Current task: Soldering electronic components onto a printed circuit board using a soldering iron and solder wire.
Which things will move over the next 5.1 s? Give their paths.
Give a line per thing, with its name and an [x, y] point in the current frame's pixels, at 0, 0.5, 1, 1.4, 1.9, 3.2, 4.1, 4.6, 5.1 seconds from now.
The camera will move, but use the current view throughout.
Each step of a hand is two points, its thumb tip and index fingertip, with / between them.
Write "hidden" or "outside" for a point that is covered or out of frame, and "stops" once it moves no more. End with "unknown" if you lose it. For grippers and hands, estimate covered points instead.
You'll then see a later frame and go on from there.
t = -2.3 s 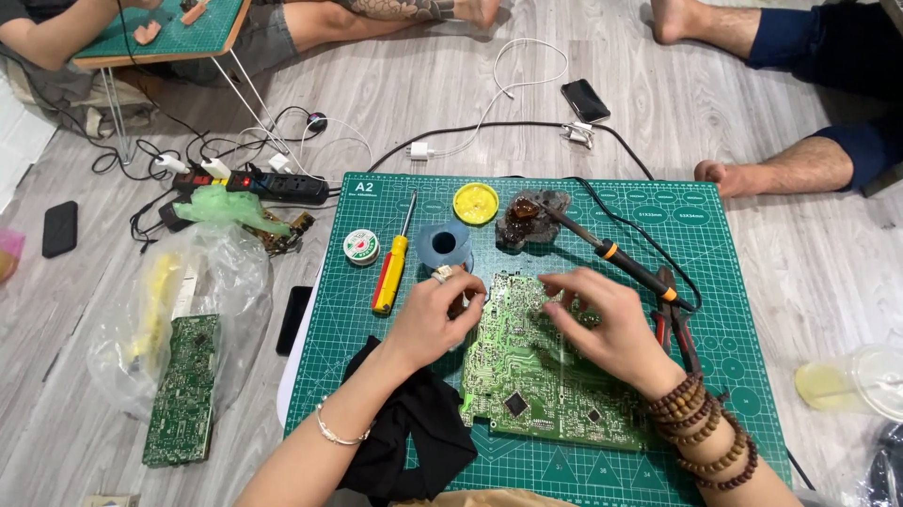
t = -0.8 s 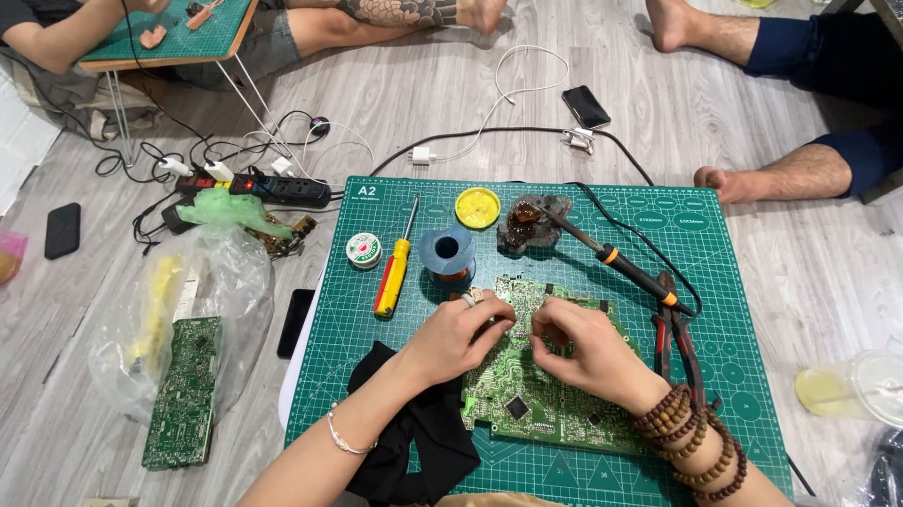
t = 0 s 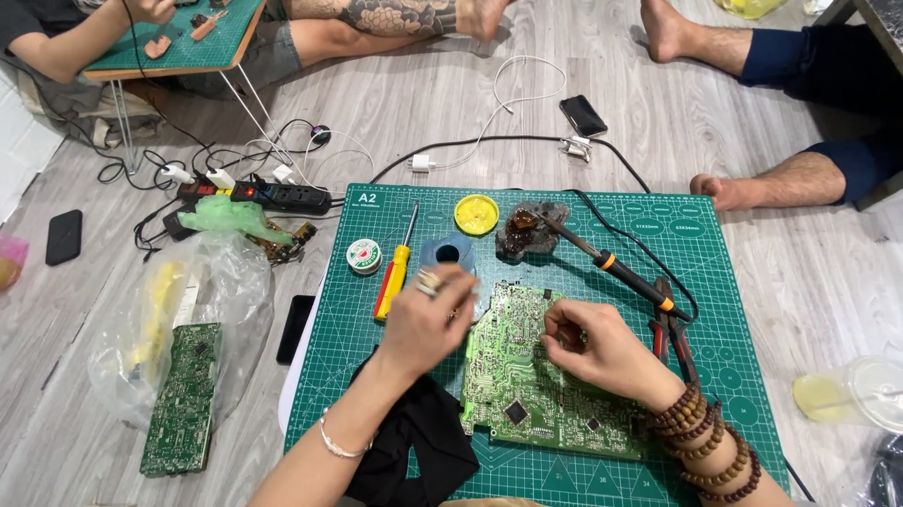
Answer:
thin copper wire strand: [542, 334] [543, 333] [580, 321] [550, 325] [515, 329] [517, 333] [526, 332] [518, 332] [527, 334]
left hand: [476, 294]/[479, 280] [467, 275]/[463, 249] [461, 281]/[462, 252] [464, 283]/[467, 257] [502, 339]/[505, 324] [503, 344]/[507, 331] stops
right hand: [548, 343]/[549, 340] [551, 341]/[555, 341] [589, 323]/[587, 323] [535, 341]/[535, 326] [517, 358]/[528, 348] [526, 352]/[528, 339] [545, 347]/[548, 333] [528, 351]/[530, 338] [543, 348]/[548, 338]

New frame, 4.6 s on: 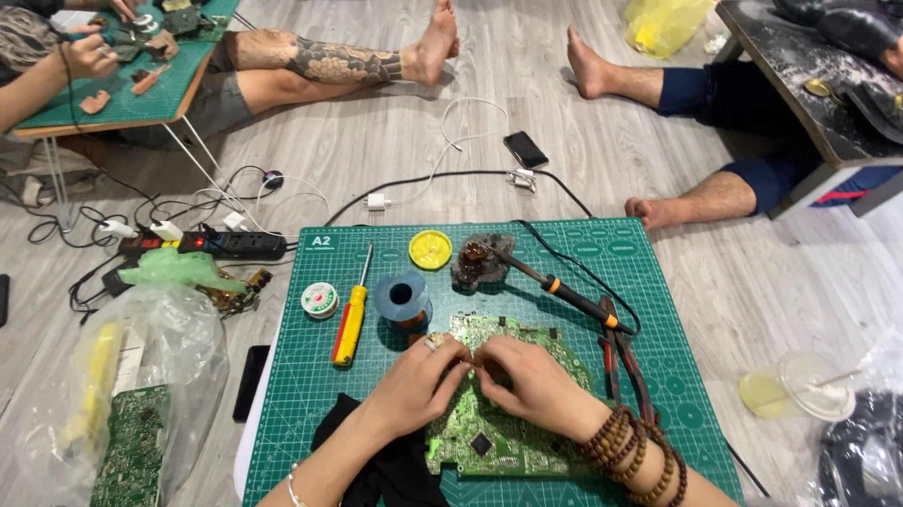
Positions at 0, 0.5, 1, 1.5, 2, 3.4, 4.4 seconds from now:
left hand: [464, 372]/[465, 363] [462, 372]/[465, 362] [461, 365]/[464, 361] [461, 365]/[463, 360] [449, 348]/[451, 346] [444, 353]/[446, 340] [453, 365]/[452, 353]
right hand: [484, 380]/[484, 367] [499, 375]/[502, 365] [508, 355]/[503, 346] [495, 369]/[497, 376] [515, 357]/[512, 366] [498, 352]/[506, 348] [472, 366]/[469, 354]

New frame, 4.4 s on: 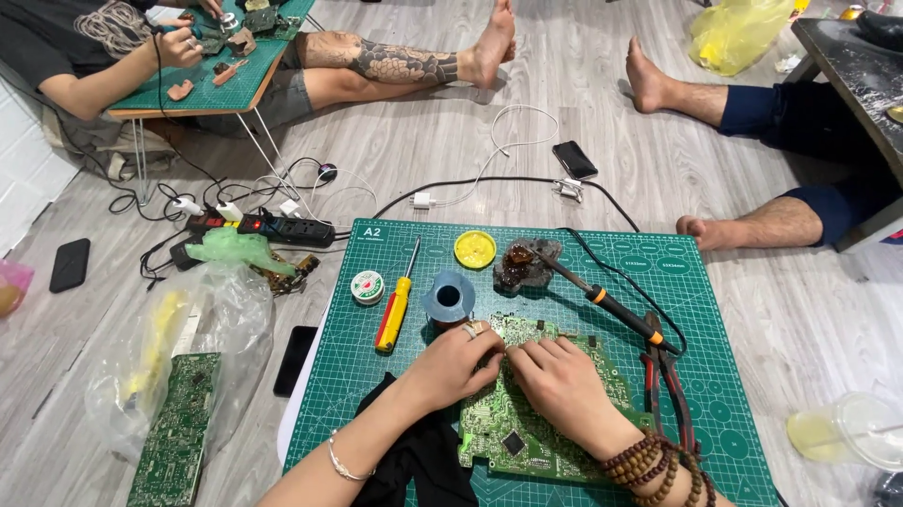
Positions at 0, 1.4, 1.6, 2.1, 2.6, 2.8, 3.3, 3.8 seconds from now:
thin copper wire strand: [506, 349] [520, 334] [525, 327] [499, 341] [514, 361] [514, 366] stops
left hand: [497, 361]/[497, 348] [476, 331]/[476, 335] [469, 327]/[469, 333] [489, 349]/[492, 342] [496, 363]/[497, 355] [500, 369]/[499, 361] stops
right hand: [515, 364]/[513, 351] [567, 343]/[573, 344] [590, 330]/[597, 330] [542, 347]/[542, 324] [530, 378]/[532, 377] [530, 378]/[530, 378] [526, 379]/[524, 383] [535, 384]/[540, 384]

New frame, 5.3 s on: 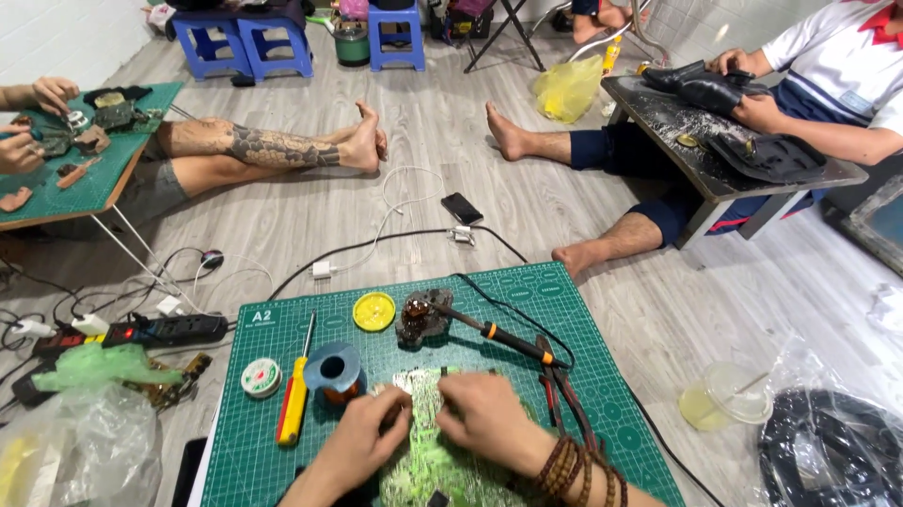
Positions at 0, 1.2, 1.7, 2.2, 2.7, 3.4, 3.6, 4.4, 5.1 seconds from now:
blue spool of copper wire: [336, 375] [336, 375] [349, 365] [367, 376] [367, 374] [372, 376] [375, 374] [363, 371] [363, 371]
thin copper wire strand: [425, 406] [422, 405] [443, 398] [451, 390] [454, 385] [451, 391] [447, 394] [439, 397] [437, 402]
left hand: [406, 416]/[409, 408] [398, 412]/[398, 402] [357, 382]/[358, 345] [370, 396]/[384, 364] [382, 389]/[360, 382] [382, 394]/[363, 381] [388, 397]/[368, 378] [427, 416]/[434, 395] [430, 415]/[435, 402]
right hand: [445, 403]/[455, 404] [446, 418]/[444, 414] [456, 403]/[454, 403] [463, 393]/[463, 394] [463, 389]/[466, 391] [461, 396]/[461, 397] [453, 398]/[458, 396] [446, 402]/[449, 402] [447, 409]/[448, 408]

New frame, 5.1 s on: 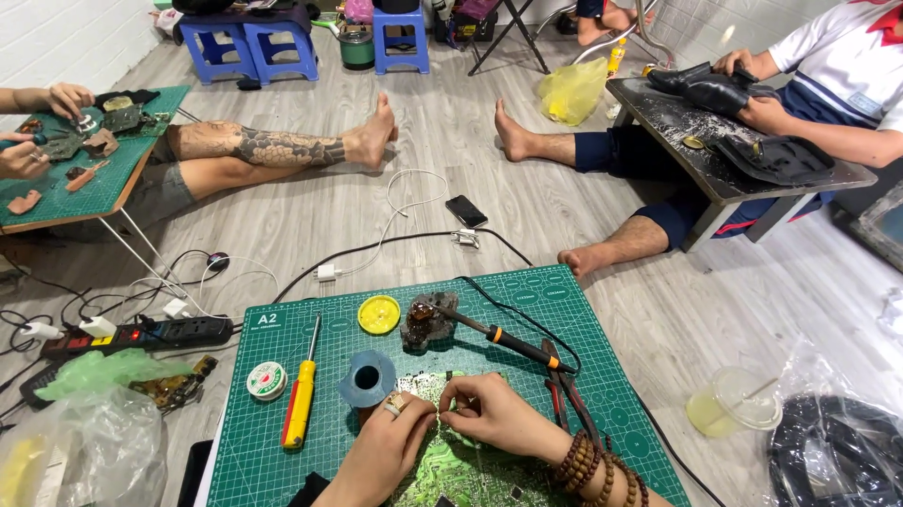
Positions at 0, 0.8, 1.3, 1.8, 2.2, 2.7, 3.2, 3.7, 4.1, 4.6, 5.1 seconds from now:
thin copper wire strand: [437, 413] [447, 413] [462, 394] [427, 403] [431, 411] [452, 399] [432, 407] [433, 409] [443, 393] [449, 395] [438, 397]
left hand: [431, 425]/[435, 413] [431, 421]/[435, 419] [420, 414]/[424, 413] [422, 414]/[424, 411] [423, 419]/[423, 417] [414, 424]/[416, 423] [414, 422]/[418, 417] stops
right hand: [448, 420]/[448, 419] [466, 424]/[471, 420] [508, 385]/[506, 382] [435, 418]/[429, 402] [443, 423]/[444, 409] [489, 397]/[491, 385] [459, 418]/[448, 394] [462, 412]/[457, 407] [482, 384]/[473, 384] [491, 386]/[486, 390] [471, 392]/[462, 393]

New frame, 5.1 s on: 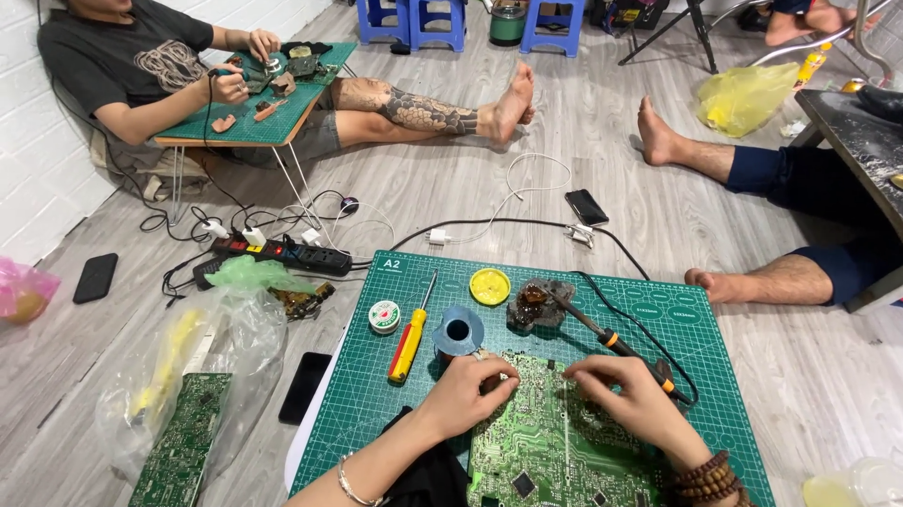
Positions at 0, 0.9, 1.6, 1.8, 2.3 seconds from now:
thin copper wire strand: [542, 375] [540, 375] [575, 374] stops
left hand: [511, 385]/[514, 382] [513, 387]/[515, 385] [494, 356]/[479, 335] [483, 350]/[475, 327] [478, 351]/[483, 331]
right hand: [576, 380]/[564, 379] [577, 386]/[565, 378] [592, 374]/[585, 379] stops

